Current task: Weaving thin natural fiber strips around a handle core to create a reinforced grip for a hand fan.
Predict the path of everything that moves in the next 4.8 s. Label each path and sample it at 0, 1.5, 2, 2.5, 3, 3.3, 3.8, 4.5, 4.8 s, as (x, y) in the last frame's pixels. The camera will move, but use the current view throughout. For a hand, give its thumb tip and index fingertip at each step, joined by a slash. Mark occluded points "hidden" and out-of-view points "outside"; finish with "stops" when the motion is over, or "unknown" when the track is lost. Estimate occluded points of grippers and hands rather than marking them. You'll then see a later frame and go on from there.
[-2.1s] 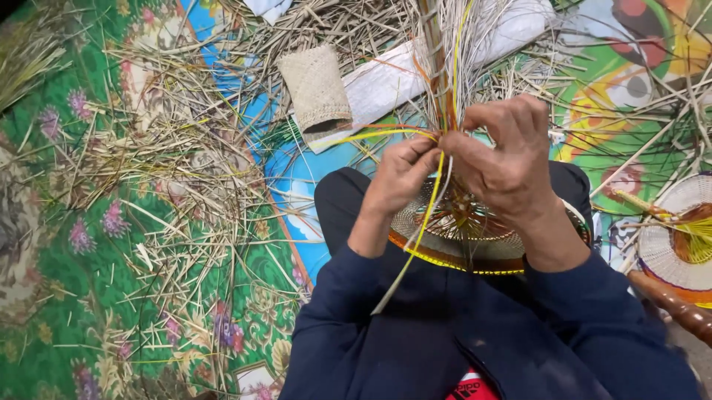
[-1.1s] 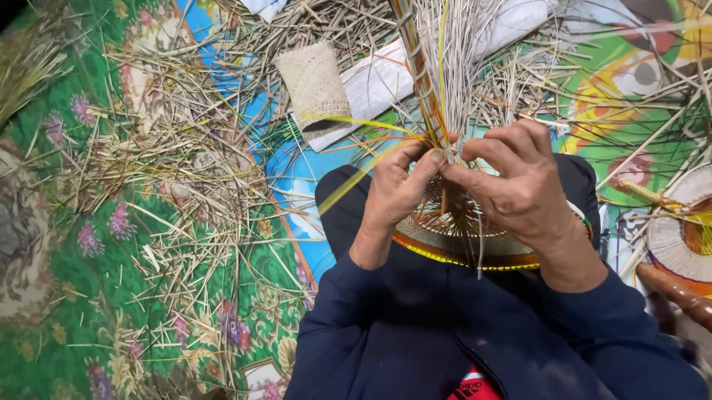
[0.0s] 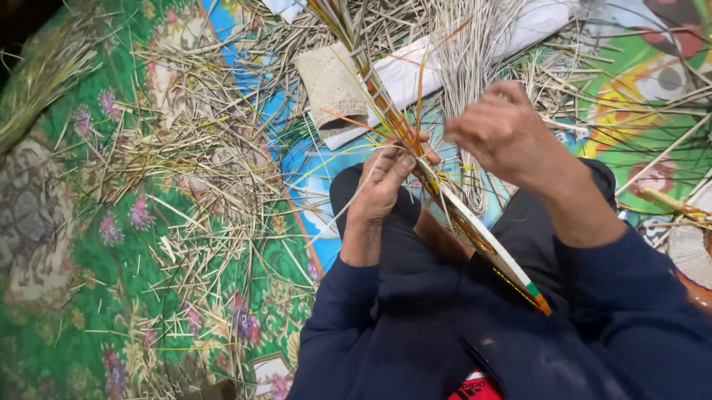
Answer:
round woven hand fan with fiber-wrapped handle: (442, 193) (432, 196) (428, 162) (429, 179) (427, 180) (429, 190) (425, 173) (431, 190) (435, 193)
left hand: (414, 160)/(423, 136) (413, 159)/(415, 173) (388, 121)/(392, 94) (411, 148)/(419, 121) (416, 155)/(422, 149) (415, 155)/(416, 142) (412, 149)/(407, 160) (417, 149)/(418, 158) (422, 151)/(425, 159)
right hand: (446, 135)/(452, 137) (428, 169)/(405, 164) (436, 154)/(431, 127) (450, 137)/(443, 130) (432, 121)/(436, 108) (403, 149)/(408, 127) (399, 191)/(403, 190) (421, 159)/(419, 150) (420, 147)/(421, 144)

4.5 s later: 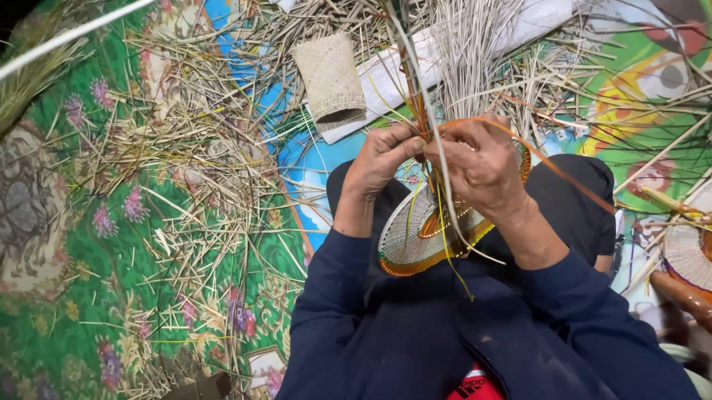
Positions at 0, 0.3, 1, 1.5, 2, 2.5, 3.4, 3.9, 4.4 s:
round woven hand fan with fiber-wrapped handle: (436, 187) (440, 189) (442, 187) (441, 185) (442, 188) (437, 186) (448, 192) (458, 191) (448, 182)
left hand: (422, 144)/(423, 153) (428, 146)/(431, 154) (428, 147)/(428, 154) (431, 141)/(424, 156) (437, 145)/(434, 160) (439, 141)/(428, 163) (444, 146)/(442, 157) (448, 138)/(447, 152) (430, 137)/(449, 114)
right hand: (427, 154)/(425, 145) (427, 142)/(428, 139) (435, 152)/(435, 151) (437, 138)/(434, 133) (448, 140)/(440, 125) (426, 181)/(423, 183) (442, 158)/(436, 145) (445, 116)/(443, 120) (510, 200)/(505, 162)

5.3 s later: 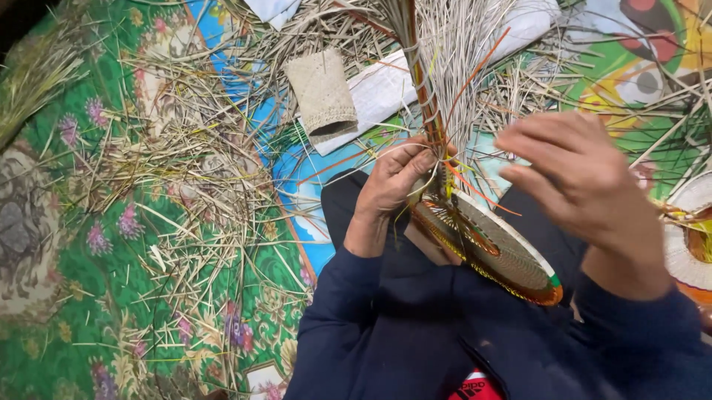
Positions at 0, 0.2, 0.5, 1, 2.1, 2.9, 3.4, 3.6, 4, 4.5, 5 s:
left hand: (435, 158)/(448, 152) (433, 161)/(445, 147) (431, 162)/(426, 175) (428, 156)/(431, 150) (432, 162)/(433, 154) (437, 147)/(429, 171) (428, 154)/(425, 173) (423, 157)/(422, 173) (419, 156)/(414, 169) (419, 158)/(417, 174) (422, 155)/(430, 155)
right hand: (502, 172)/(500, 143) (468, 165)/(468, 151) (443, 131)/(446, 131) (438, 167)/(438, 132) (435, 141)/(430, 139) (432, 154)/(430, 150) (457, 160)/(443, 160) (433, 168)/(425, 163) (428, 143)/(422, 139) (426, 147)/(424, 136) (426, 146)/(429, 142)

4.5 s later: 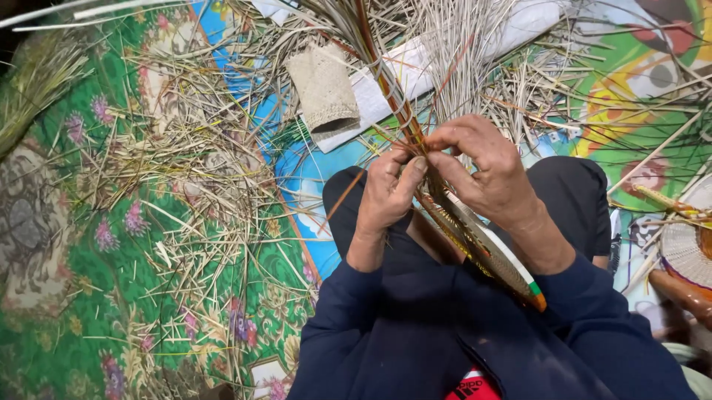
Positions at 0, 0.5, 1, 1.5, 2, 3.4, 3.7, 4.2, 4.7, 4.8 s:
round woven hand fan with fiber-wrapped handle: (438, 198) (440, 196) (442, 196) (441, 200) (441, 201) (439, 200) (440, 193) (447, 181) (446, 187) (449, 190)
left hand: (423, 161)/(420, 177) (426, 159)/(434, 159) (428, 158)/(431, 168) (434, 159)/(426, 176) (432, 165)/(431, 176) (421, 158)/(427, 147) (428, 150)/(426, 149) (406, 129)/(416, 105) (426, 149)/(443, 126) (435, 156)/(456, 136)
right hand: (429, 151)/(427, 141) (429, 150)/(433, 146) (427, 145)/(432, 138) (437, 133)/(434, 142) (441, 154)/(431, 152) (437, 173)/(435, 179) (434, 143)/(424, 138) (458, 154)/(449, 135) (476, 128)/(475, 125) (464, 112)/(465, 106)

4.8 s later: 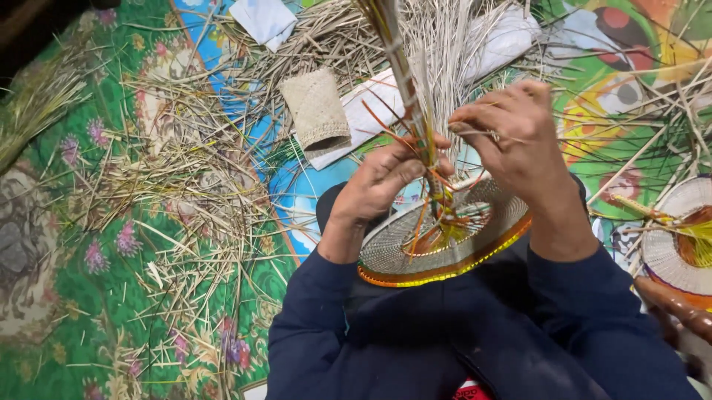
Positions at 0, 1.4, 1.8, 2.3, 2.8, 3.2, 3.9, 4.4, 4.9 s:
left hand: (425, 166)/(444, 147) (423, 164)/(419, 177) (423, 169)/(415, 179) (412, 156)/(419, 163) (414, 161)/(422, 161) (416, 160)/(411, 170) (417, 159)/(411, 182) (415, 159)/(413, 182) (420, 158)/(419, 180)
right hand: (452, 125)/(452, 120) (429, 179)/(420, 179) (425, 162)/(413, 163) (455, 158)/(452, 150) (440, 155)/(428, 138) (434, 153)/(432, 140) (428, 146)/(424, 129) (416, 181)/(410, 179) (426, 179)/(437, 168)

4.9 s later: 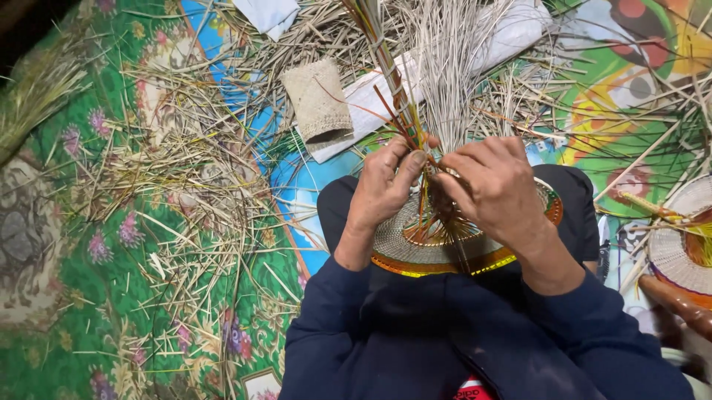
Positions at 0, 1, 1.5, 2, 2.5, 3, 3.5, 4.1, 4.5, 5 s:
left hand: (427, 153)/(425, 175) (434, 153)/(438, 141) (420, 167)/(432, 158) (422, 170)/(418, 183) (419, 164)/(414, 182) (418, 163)/(420, 187) (414, 171)/(412, 186) (410, 167)/(406, 182) (413, 171)/(420, 161) (413, 159)/(412, 159)
right hand: (432, 174)/(444, 163) (476, 168)/(455, 166) (455, 161)/(452, 156) (439, 133)/(439, 116) (413, 165)/(416, 156) (436, 180)/(426, 176) (413, 159)/(403, 153) (408, 189)/(405, 188) (435, 179)/(429, 172) (422, 148)/(411, 139)

